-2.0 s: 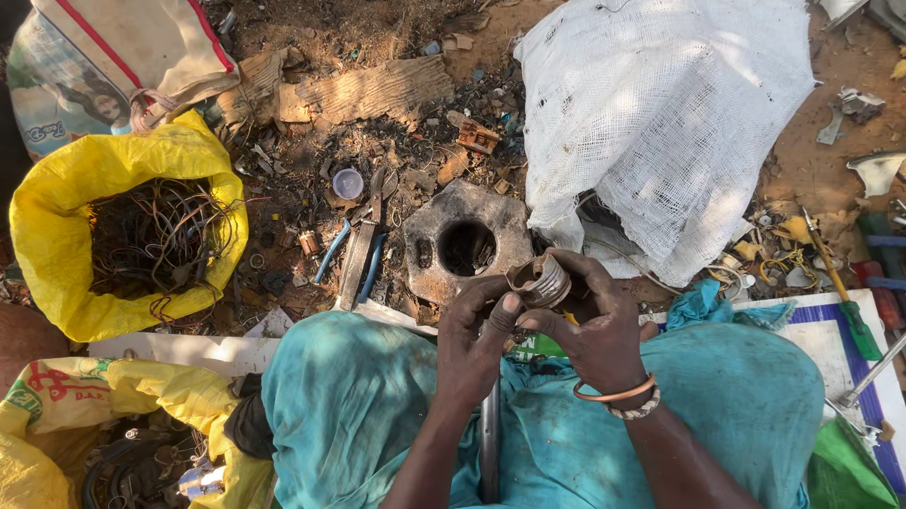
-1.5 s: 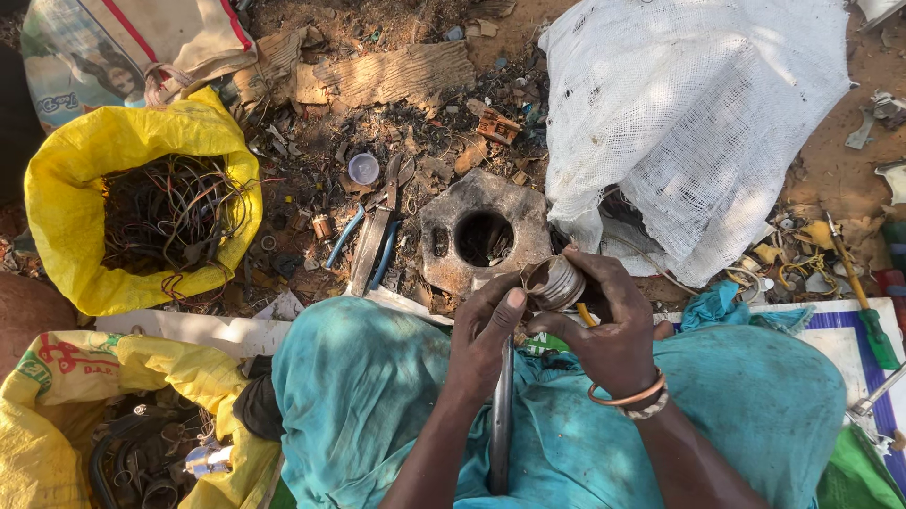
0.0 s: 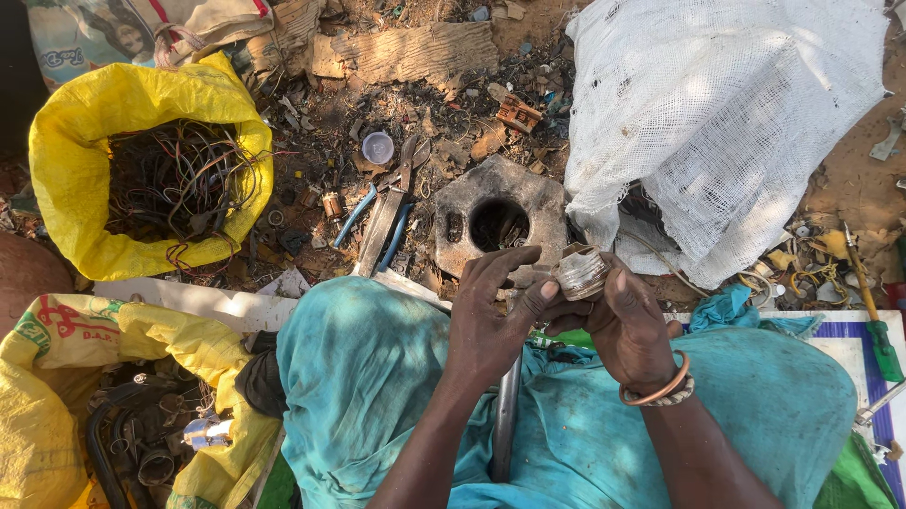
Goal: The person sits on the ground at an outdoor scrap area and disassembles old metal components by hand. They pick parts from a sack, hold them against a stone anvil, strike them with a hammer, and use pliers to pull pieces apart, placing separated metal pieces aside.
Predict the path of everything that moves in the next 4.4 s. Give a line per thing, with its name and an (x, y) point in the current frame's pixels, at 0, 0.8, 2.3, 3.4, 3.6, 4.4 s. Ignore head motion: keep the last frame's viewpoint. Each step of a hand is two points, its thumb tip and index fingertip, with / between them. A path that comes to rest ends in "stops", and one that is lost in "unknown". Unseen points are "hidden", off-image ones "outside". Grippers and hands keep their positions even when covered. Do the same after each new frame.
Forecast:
ribbed cylindrical metal fitting: (580, 273) (563, 279) (564, 275) (567, 299) (579, 313) (550, 304)
left hand: (555, 288)/(536, 252) (553, 304)/(547, 251) (552, 307)/(542, 239) (515, 283)/(524, 265) (514, 295)/(525, 276) (512, 273)/(498, 274)
right hand: (624, 275)/(569, 253) (605, 277)/(555, 264) (608, 276)/(566, 251) (593, 284)/(558, 273) (607, 285)/(555, 283) (544, 320)/(536, 281)

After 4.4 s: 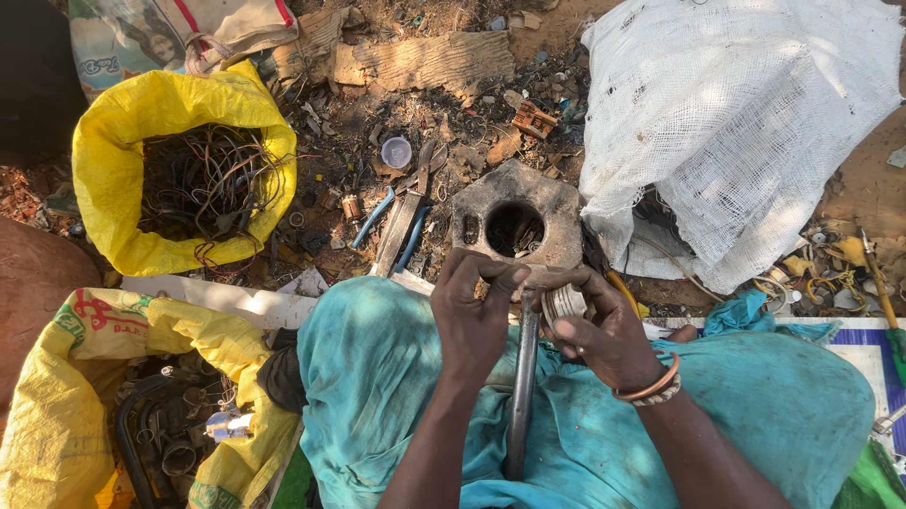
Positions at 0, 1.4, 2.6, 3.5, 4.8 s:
ribbed cylindrical metal fitting: (563, 305) (574, 290) (562, 300) (559, 289) (456, 266)
left hand: (527, 274)/(513, 275) (290, 370)/(269, 361) (545, 324)/(547, 276) (524, 316)/(539, 290) (436, 276)/(450, 247)
right hand: (558, 322)/(550, 283) (557, 325)/(577, 261) (553, 334)/(575, 286) (545, 319)/(575, 274) (686, 260)/(722, 219)

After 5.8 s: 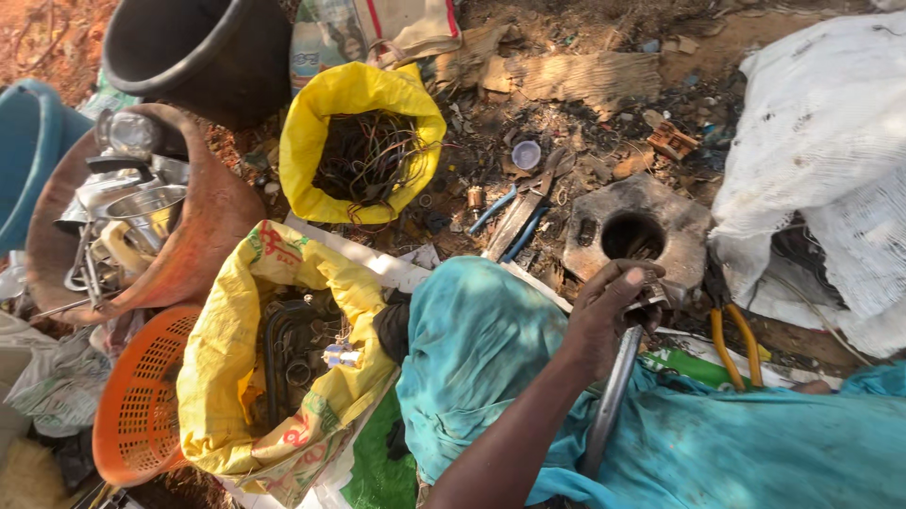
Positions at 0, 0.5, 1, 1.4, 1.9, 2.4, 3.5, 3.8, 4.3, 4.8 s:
ribbed cylindrical metal fitting: (646, 300) (637, 301) (652, 315) (648, 319) (654, 318) (625, 292) (611, 294) (611, 296) (621, 301) (622, 303)
green-handled screwdriver: (793, 343) (675, 315) (703, 319) (714, 330) (713, 338) (719, 311) (730, 335) (748, 351) (758, 362) (773, 366)
left hand: (634, 276)/(655, 274) (639, 288)/(642, 274) (629, 306)/(647, 281) (631, 326)/(649, 291) (640, 324)/(649, 285) (628, 316)/(631, 270) (620, 325)/(618, 273) (625, 325)/(620, 273) (649, 335)/(633, 268) (652, 331)/(633, 271)
right hand: (814, 291)/(850, 227) (639, 328)/(648, 277) (656, 333)/(659, 283) (652, 340)/(660, 287) (649, 339)/(657, 290) (682, 313)/(671, 271) (684, 314)/(679, 278) (659, 325)/(655, 285) (655, 327)/(655, 284) (626, 355)/(666, 293)

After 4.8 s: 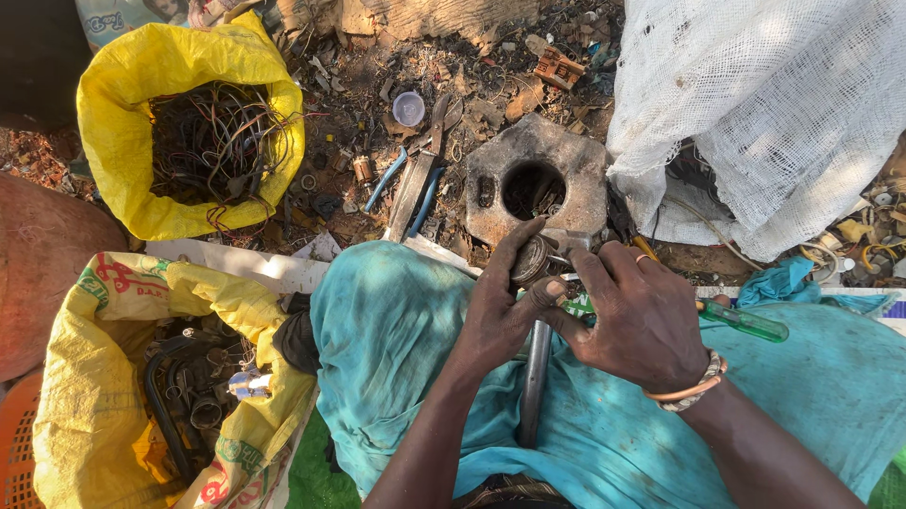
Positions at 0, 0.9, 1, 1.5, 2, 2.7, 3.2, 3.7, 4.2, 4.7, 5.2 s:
ribbed cylindrical metal fitting: (534, 262) (538, 273) (537, 270) (545, 274) (554, 274) (551, 269) (542, 262) (528, 259) (527, 261) (524, 266) (518, 268)
green-handled screwdriver: (679, 301) (665, 303) (661, 303) (661, 305) (660, 307) (660, 301) (659, 299) (654, 292) (652, 301) (645, 305) (642, 309)
left hand: (566, 288)/(540, 224) (569, 303)/(549, 238) (568, 297)/(544, 235) (580, 288)/(541, 244) (591, 294)/(556, 245) (586, 286)/(543, 247) (584, 276)/(539, 225) (567, 291)/(528, 222) (563, 297)/(517, 214) (558, 302)/(524, 227) (561, 285)/(517, 243)
right hand: (545, 316)/(573, 245) (557, 306)/(573, 262) (555, 302)/(574, 264) (564, 307)/(582, 273) (570, 303)/(589, 280) (567, 295)/(590, 285) (567, 300)/(574, 258) (573, 288)/(568, 266) (562, 298)/(566, 272) (556, 298)/(559, 273) (555, 299)/(554, 272)

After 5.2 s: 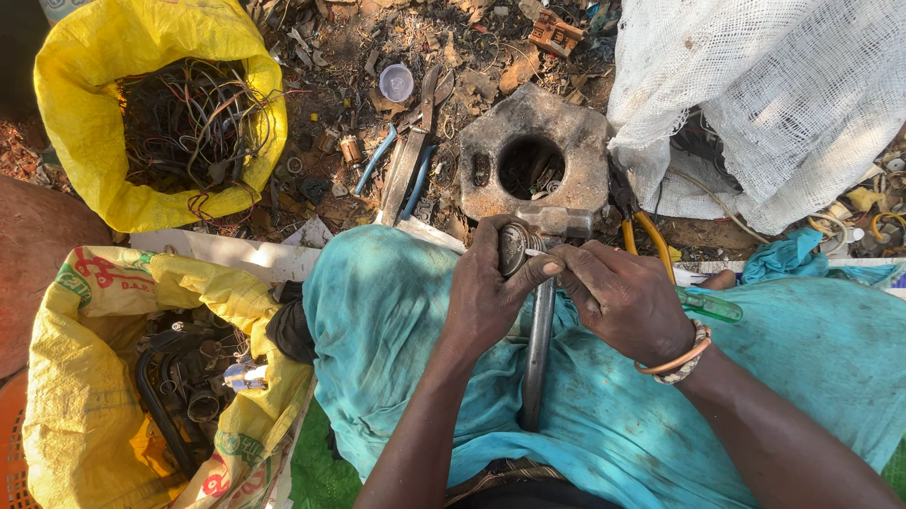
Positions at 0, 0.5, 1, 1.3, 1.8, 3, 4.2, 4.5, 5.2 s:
ribbed cylindrical metal fitting: (517, 249) (533, 273) (536, 259) (546, 269) (541, 260) (516, 266) (551, 286) (535, 251) (530, 247)
green-handled screwdriver: (646, 287) (662, 289) (666, 275) (665, 276) (625, 263) (644, 306) (633, 278) (647, 277) (628, 279)
left hand: (561, 265)/(515, 223) (576, 306)/(543, 235) (572, 286)/(540, 225) (573, 307)/(545, 225) (555, 290)/(542, 228) (512, 258)/(521, 241) (583, 310)/(574, 245) (554, 274)/(538, 211) (551, 275)/(529, 211)
right hand: (555, 280)/(554, 252) (567, 280)/(562, 250) (569, 262)/(567, 234) (573, 254)/(564, 226) (565, 290)/(558, 222) (549, 280)/(558, 269) (594, 212)/(589, 185) (595, 250)/(588, 216) (566, 264)/(562, 221)

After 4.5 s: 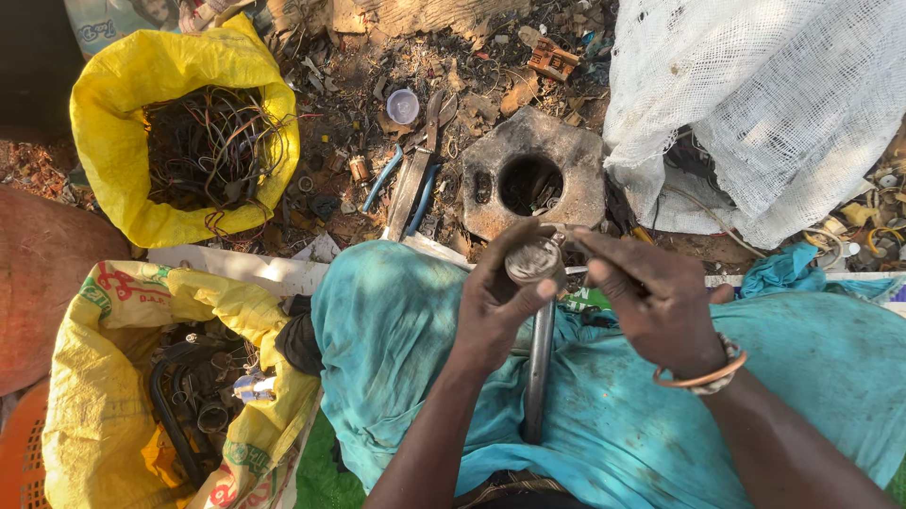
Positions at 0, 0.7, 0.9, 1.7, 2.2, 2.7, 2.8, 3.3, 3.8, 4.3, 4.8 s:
ribbed cylindrical metal fitting: (535, 264) (530, 261) (533, 266) (504, 302) (502, 310) (223, 396) (228, 402) (521, 259) (552, 236) (559, 253) (530, 245)
green-handled screwdriver: (644, 290) (626, 292) (624, 288) (639, 286) (627, 286) (652, 282) (645, 286) (658, 266) (630, 276) (637, 292) (624, 275)
thin metal ring: hidden (529, 258) (533, 264) (504, 294) (312, 330) (162, 358) hidden hidden hidden hidden hidden
left hand: (554, 287)/(538, 227) (550, 287)/(530, 227) (547, 294)/(530, 230) (488, 291)/(525, 244) (515, 290)/(517, 283) (190, 376)/(203, 366) (187, 389)/(208, 365) (512, 273)/(511, 206) (548, 269)/(522, 193) (548, 290)/(514, 204) (526, 263)/(524, 204)
right hand: (593, 264)/(586, 231) (565, 278)/(561, 235) (566, 271)/(557, 238) (555, 305)/(527, 271) (559, 304)/(523, 277) (565, 288)/(542, 262) (562, 288)/(540, 261) (607, 241)/(592, 218) (572, 281)/(562, 249) (560, 297)/(587, 223) (563, 276)/(572, 243)

